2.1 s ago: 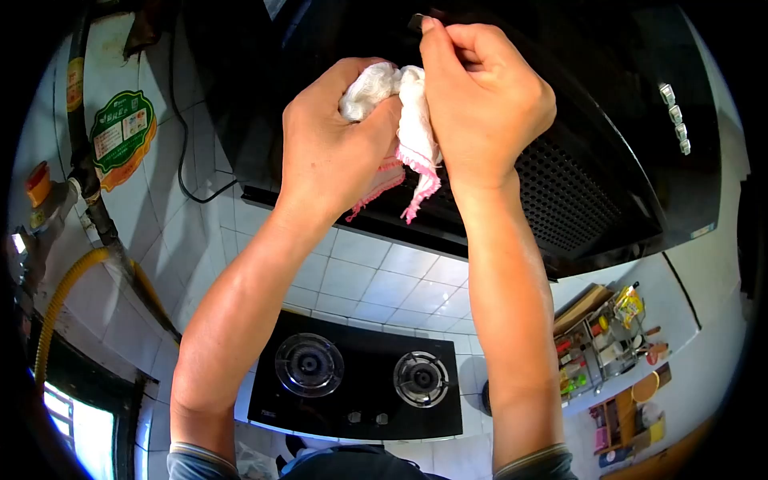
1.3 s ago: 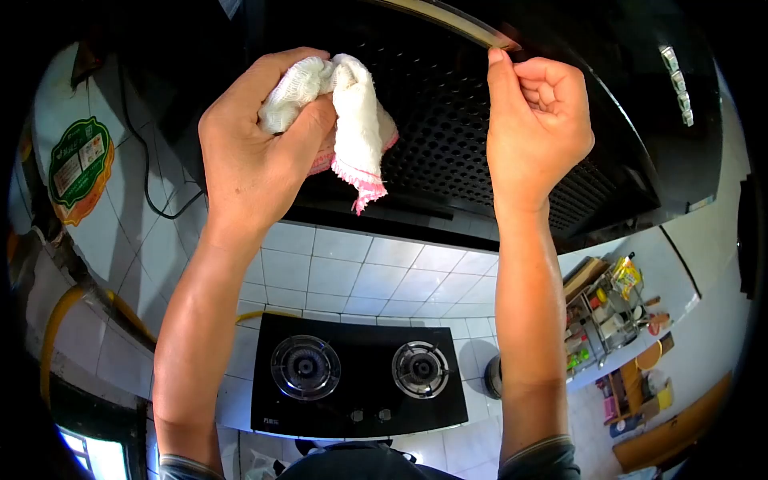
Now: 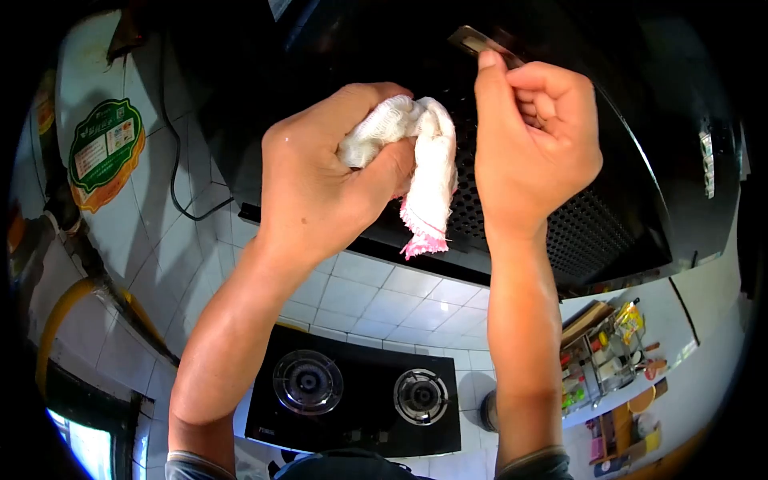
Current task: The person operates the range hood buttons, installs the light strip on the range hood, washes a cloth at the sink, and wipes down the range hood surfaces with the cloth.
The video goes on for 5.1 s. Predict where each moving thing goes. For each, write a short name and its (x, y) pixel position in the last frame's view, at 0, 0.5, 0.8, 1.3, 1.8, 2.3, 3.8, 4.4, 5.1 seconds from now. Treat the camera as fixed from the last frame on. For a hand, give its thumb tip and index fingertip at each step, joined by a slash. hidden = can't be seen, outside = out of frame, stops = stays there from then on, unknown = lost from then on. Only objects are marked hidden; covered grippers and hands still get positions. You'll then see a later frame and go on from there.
white cloth with pink edging: (416, 154) (414, 154) (405, 153) (431, 160) (417, 166) (435, 153) (429, 157) (433, 160) (437, 153)
left hand: (386, 144)/(400, 98) (391, 133)/(395, 93) (396, 131)/(403, 91) (420, 115)/(423, 62) (414, 113)/(425, 66) (415, 120)/(429, 72) (414, 119)/(425, 70) (425, 115)/(425, 69) (425, 113)/(430, 70)
right hand: (480, 55)/(505, 73) (440, 16)/(471, 38) (519, 126)/(547, 107) (671, 229)/(709, 202) (678, 203)/(716, 175) (663, 193)/(693, 158) (672, 195)/(713, 163) (669, 198)/(709, 167) (666, 181)/(686, 139)

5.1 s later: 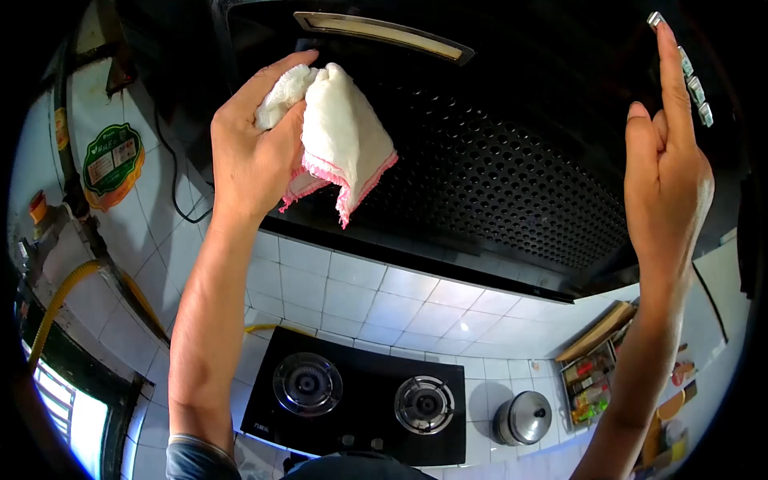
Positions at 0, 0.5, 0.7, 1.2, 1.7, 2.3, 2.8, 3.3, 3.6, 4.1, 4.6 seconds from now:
white cloth with pink edging: (334, 130) (331, 129) (331, 127) (327, 119) (329, 121) (333, 140) (328, 142) stops
left hand: (310, 96)/(313, 58) (304, 98)/(310, 60) (307, 97)/(311, 60) (310, 112)/(312, 65) (312, 120)/(304, 70) (304, 116)/(309, 66) (303, 108)/(306, 69) (298, 106)/(305, 65) stops
right hand: (643, 114)/(645, 44) (643, 111)/(657, 62) (652, 119)/(671, 79) (667, 128)/(678, 65) (661, 122)/(679, 62) (643, 145)/(694, 83) (632, 138)/(688, 64) (638, 139)/(692, 68) (634, 142)/(696, 73) (635, 163)/(702, 105) (661, 183)/(714, 131)

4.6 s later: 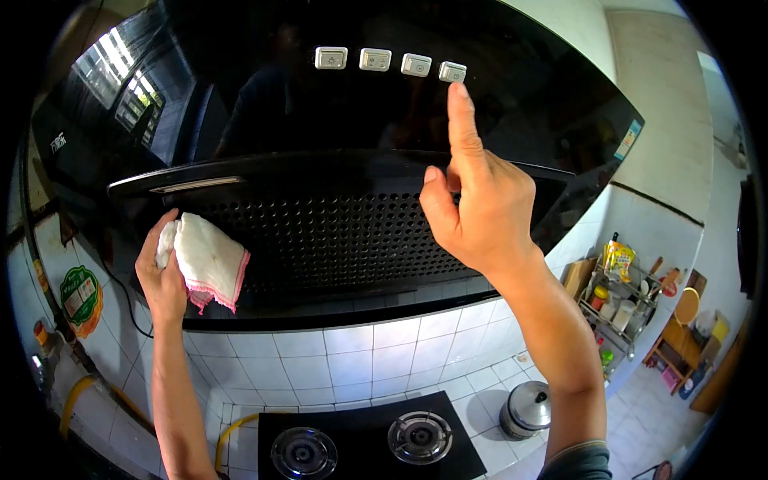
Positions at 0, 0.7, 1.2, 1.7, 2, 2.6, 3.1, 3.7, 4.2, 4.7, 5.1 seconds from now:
white cloth with pink edging: (205, 258) (206, 258) (206, 258) (207, 258) (207, 256) (209, 253) (207, 253) (228, 196) (244, 209) (211, 195) (389, 191)
left hand: (177, 237)/(175, 209) (179, 240)/(176, 210) (179, 239)/(176, 209) (180, 239)/(177, 210) (179, 239)/(177, 210) (177, 242)/(176, 210) (180, 239)/(178, 206) (197, 191)/(179, 193) (204, 190)/(189, 190) (199, 188)/(181, 194) (381, 189)/(360, 173)
right hand: (442, 168)/(455, 80) (438, 160)/(462, 71) (443, 155)/(457, 69) (439, 162)/(457, 74) (382, 190)/(351, 108) (352, 137)/(312, 57) (394, 155)/(375, 73) (321, 298)/(287, 264) (303, 290)/(296, 235) (222, 233)/(234, 223) (388, 219)/(374, 218)

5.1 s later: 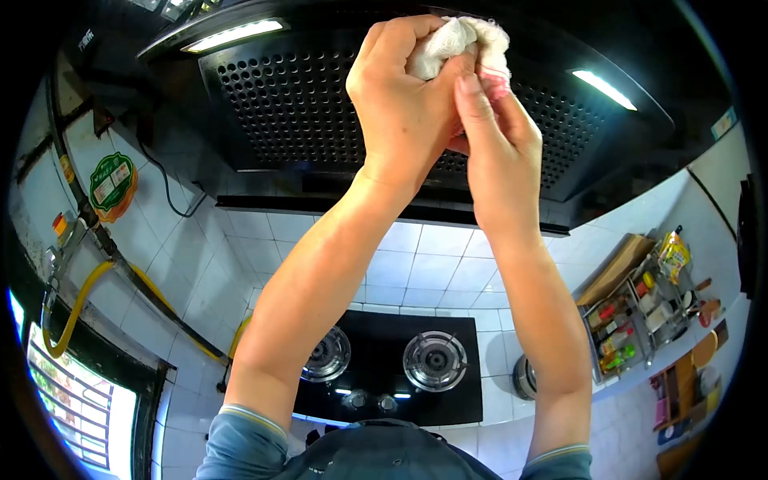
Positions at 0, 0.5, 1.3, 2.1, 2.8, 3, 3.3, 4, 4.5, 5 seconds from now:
white cloth with pink edging: (466, 48) (506, 46) (619, 140) (547, 138) (496, 137) (492, 137) (514, 83) (492, 61) (489, 61) (495, 63)
left hand: (456, 47)/(431, 24) (503, 37)/(483, 22) (556, 195)/(580, 133) (564, 136)/(536, 101) (504, 146)/(480, 100) (497, 146)/(475, 97) (502, 106)/(518, 51) (439, 57)/(534, 58) (451, 61)/(523, 60) (460, 63)/(527, 60)
right hand: (461, 75)/(443, 76) (478, 90)/(488, 51) (637, 139)/(639, 136) (615, 129)/(605, 127) (618, 104)/(607, 108) stops

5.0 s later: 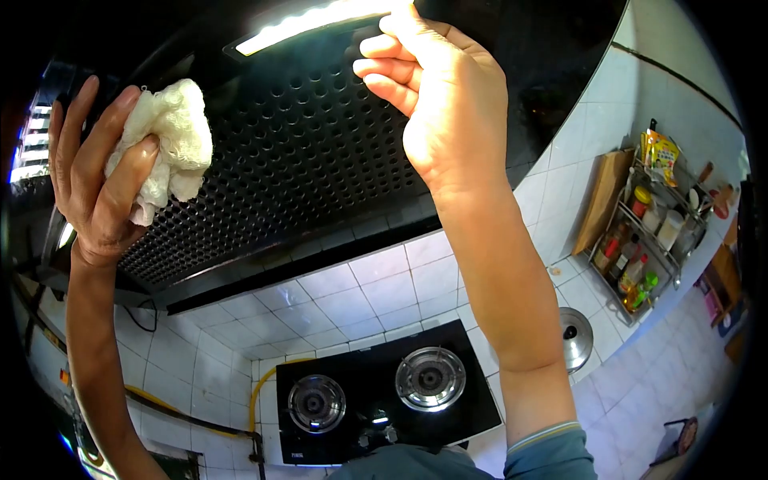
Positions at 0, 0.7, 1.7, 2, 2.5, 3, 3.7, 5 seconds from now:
right hand: (397, 9)/(380, 30) (403, 14)/(385, 31) (400, 22)/(390, 32) (378, 25)/(366, 33) (290, 49)/(292, 68) (289, 36)/(284, 53) (260, 47)/(267, 62) (266, 47)/(259, 58)

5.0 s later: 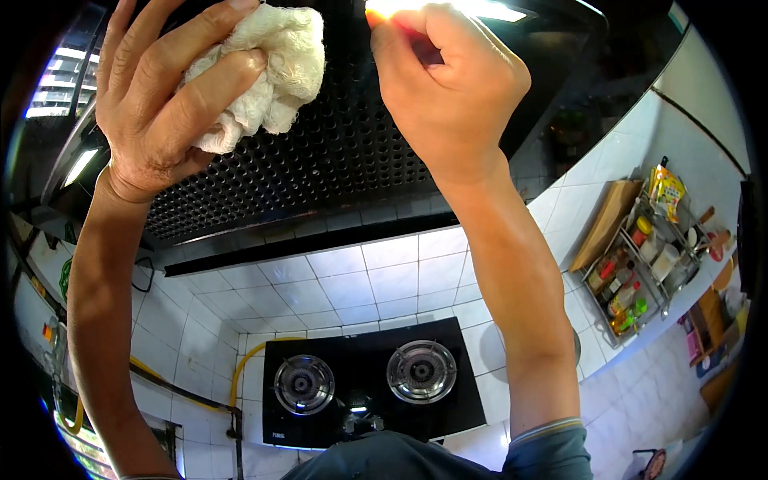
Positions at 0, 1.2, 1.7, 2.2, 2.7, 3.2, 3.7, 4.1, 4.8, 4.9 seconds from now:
right hand: (396, 11)/(396, 19) (465, 27)/(455, 33) (498, 29)/(487, 38) (462, 28)/(452, 34) (418, 19)/(412, 39) (392, 14)/(394, 20) (409, 9)/(410, 14) (408, 9)/(416, 21) (431, 14)/(431, 25) (453, 20)/(450, 28)

